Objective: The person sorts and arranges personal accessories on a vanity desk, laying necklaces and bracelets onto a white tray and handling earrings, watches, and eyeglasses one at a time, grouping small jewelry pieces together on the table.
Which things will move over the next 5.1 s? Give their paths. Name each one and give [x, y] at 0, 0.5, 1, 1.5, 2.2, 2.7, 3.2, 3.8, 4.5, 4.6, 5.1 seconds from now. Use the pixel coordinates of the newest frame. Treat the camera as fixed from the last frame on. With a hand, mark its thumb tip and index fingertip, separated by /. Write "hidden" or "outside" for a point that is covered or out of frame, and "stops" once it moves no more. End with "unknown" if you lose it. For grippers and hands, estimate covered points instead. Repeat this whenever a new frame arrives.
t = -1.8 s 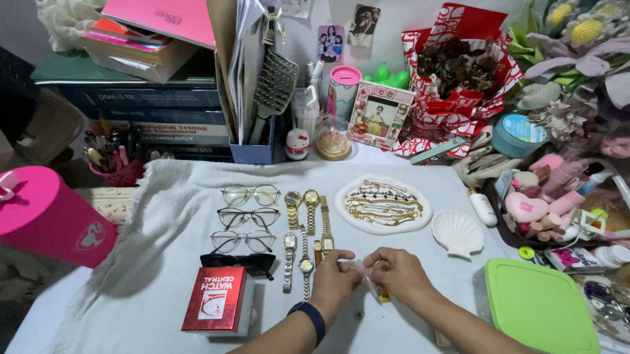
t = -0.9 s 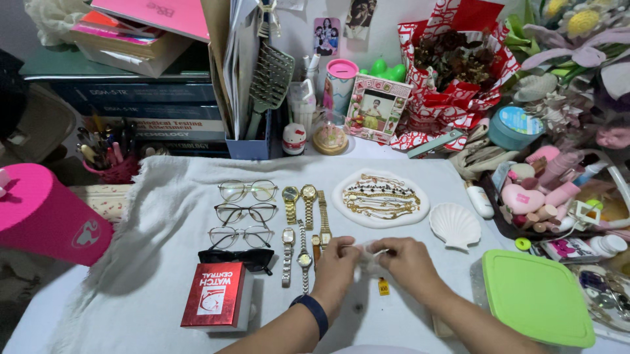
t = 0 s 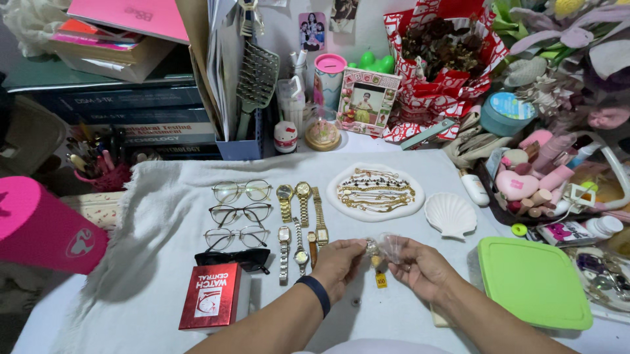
small clear zip bag: [386, 248] [363, 254] [363, 253] [364, 252] [365, 256] [368, 270] [367, 272] [369, 283] [375, 291] [376, 293] [380, 272]
bunch of gold rings and earrings: [374, 256] [363, 264] hidden hidden hidden [359, 254] stops
left hand: [362, 245]/[360, 245] [351, 255]/[351, 254] [349, 251]/[352, 255] [357, 255]/[357, 258] [348, 252]/[361, 266] [357, 262]/[360, 263] [360, 260]/[351, 259] [357, 272]/[340, 263] [362, 279]/[364, 270] [363, 282]/[368, 271] [379, 290]/[381, 279]
right hand: [398, 251]/[388, 240] [382, 248]/[375, 252] [373, 271]/[374, 255] [382, 254]/[380, 253] [387, 261]/[384, 258] [384, 281]/[383, 277] [384, 280]/[383, 277] [387, 291]/[387, 288] [381, 265]/[377, 256] [377, 268]/[376, 261] [385, 249]/[381, 246]

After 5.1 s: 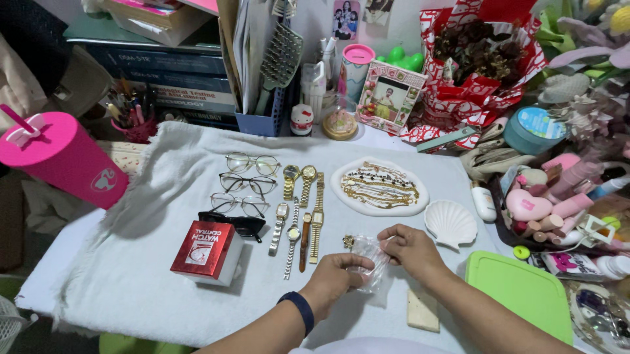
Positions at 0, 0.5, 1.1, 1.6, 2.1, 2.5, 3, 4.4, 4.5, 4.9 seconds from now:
small clear zip bag: [372, 264] [383, 258] [387, 304] [402, 307] [417, 311] [427, 312] stops
cream rectangular block: [422, 311] [422, 311] [414, 308] [414, 284] [414, 300] hidden hidden hidden hidden [420, 309]
yellow rectangular pendant: [364, 267] [364, 267] [364, 267] [364, 267] [364, 267] [364, 267] [364, 268] [377, 266] [379, 271] [376, 275]
small silver charm: hidden hidden hidden [333, 282] [333, 282] [333, 282] [333, 282] [360, 262] [358, 265] [359, 273]
left hand: [368, 280]/[372, 270] [380, 279]/[379, 260] [368, 297]/[380, 285] [404, 302]/[415, 285] [377, 304]/[385, 285] [362, 281]/[361, 274] [315, 254]/[322, 269] [362, 268]/[365, 260] [359, 272]/[360, 264] [359, 275]/[359, 270]
right hand: [383, 244]/[380, 241] [401, 248]/[399, 238] [430, 325]/[407, 273] [413, 304]/[415, 263] [424, 324]/[411, 283] [389, 289]/[388, 267] [362, 276]/[367, 261] [381, 266]/[384, 268] [385, 272]/[382, 272] [380, 265]/[381, 264]

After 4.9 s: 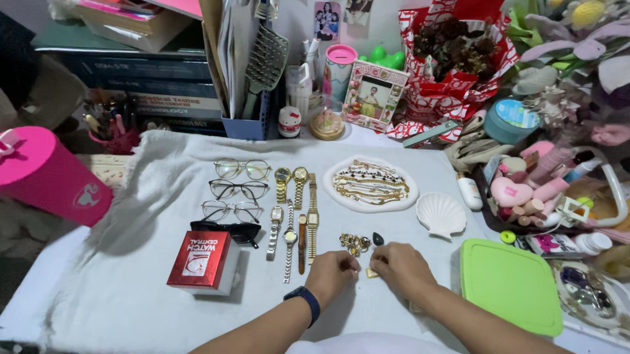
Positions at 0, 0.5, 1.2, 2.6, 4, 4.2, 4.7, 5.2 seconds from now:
white shell-shaped dish: [441, 214] [441, 214] [441, 214] [432, 213] [336, 229] stops
small silver charm: [355, 272] [360, 284] stops
black teardrop pendant: [378, 239] [378, 239] [378, 239] [383, 262] [386, 267] stops
bunch of gold rings and earrings: [354, 243] [348, 247] [356, 248] [372, 263] stops
left hand: [355, 274]/[355, 269] [338, 254]/[332, 247] [339, 249]/[336, 247] [366, 272]/[370, 253] [324, 249]/[324, 245] [326, 252]/[311, 242] [327, 248]/[309, 236] [334, 266]/[331, 265]
right hand: [375, 262]/[376, 262] [355, 246]/[350, 236] [384, 240]/[382, 235] [434, 219]/[431, 200] [360, 233]/[358, 218] [362, 229]/[361, 216] [362, 225]/[362, 214] [379, 263]/[380, 258]

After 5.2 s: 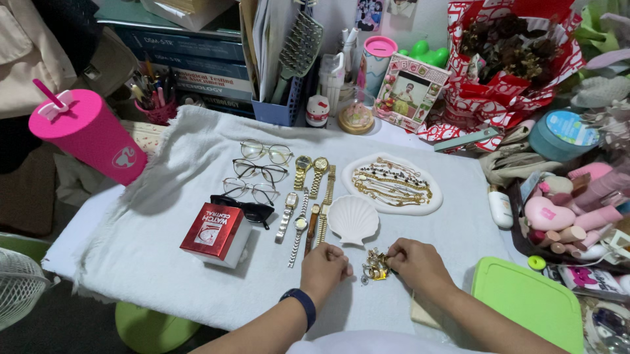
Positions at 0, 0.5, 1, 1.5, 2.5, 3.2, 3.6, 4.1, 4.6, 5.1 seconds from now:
gold ring with pale stone: hidden [388, 250] [384, 251] [384, 245] [357, 231] [353, 235] stops
left hand: [344, 257]/[342, 256] [365, 254]/[368, 252] [379, 248]/[379, 250] [383, 247]/[382, 250] [340, 245]/[341, 238] [342, 246]/[345, 239] [343, 246]/[344, 238] [347, 259]/[345, 254] [361, 250]/[361, 266] [379, 251]/[379, 243]
right hand: [390, 262]/[392, 258] [396, 253]/[391, 250] [391, 247]/[384, 245] [392, 243]/[387, 242] [361, 231]/[362, 227] [355, 233]/[360, 232] [366, 227]/[367, 224] [390, 259]/[390, 255] [385, 256]/[387, 253] [398, 241]/[395, 248]

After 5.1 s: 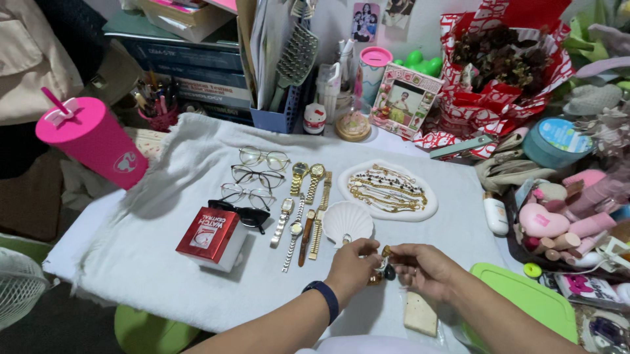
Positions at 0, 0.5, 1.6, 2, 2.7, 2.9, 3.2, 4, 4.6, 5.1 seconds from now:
gold signet ring: [386, 252] [387, 250] [389, 250] [384, 248] [387, 247] [382, 240] [376, 239] [365, 234] [344, 234] [342, 236]
left hand: [377, 258]/[377, 250] [385, 248]/[387, 256] [383, 250]/[386, 253] [378, 245]/[382, 250] [385, 249]/[390, 258] [380, 242]/[384, 249] [372, 241]/[378, 244] [345, 247]/[356, 259] [332, 261]/[337, 257] [335, 253]/[342, 252]
right hand: [397, 248]/[393, 255] [389, 260]/[386, 256] [392, 258]/[393, 253] [398, 255]/[396, 251] [385, 240]/[382, 242] [382, 238]/[383, 237] [380, 244]/[379, 242] [372, 238]/[371, 239] [352, 238]/[354, 233] [351, 241]/[352, 234]

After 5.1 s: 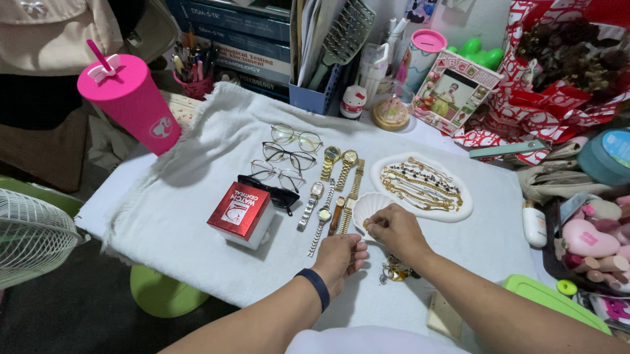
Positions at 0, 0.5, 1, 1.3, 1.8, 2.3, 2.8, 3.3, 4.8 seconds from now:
left hand: [354, 239]/[360, 239] [356, 239]/[360, 242] [374, 239]/[375, 249] [364, 236]/[376, 249] [377, 247]/[383, 250] [377, 248]/[385, 252] [366, 254]/[368, 252] [362, 255]/[364, 253] [376, 250]/[379, 246]
right hand: [371, 229]/[372, 222] [377, 223]/[378, 217] [417, 234]/[418, 232] [419, 246]/[419, 247] [402, 243]/[407, 235] [402, 241]/[401, 248] [409, 261]/[403, 256] [387, 263]/[393, 264] [394, 247]/[392, 245]

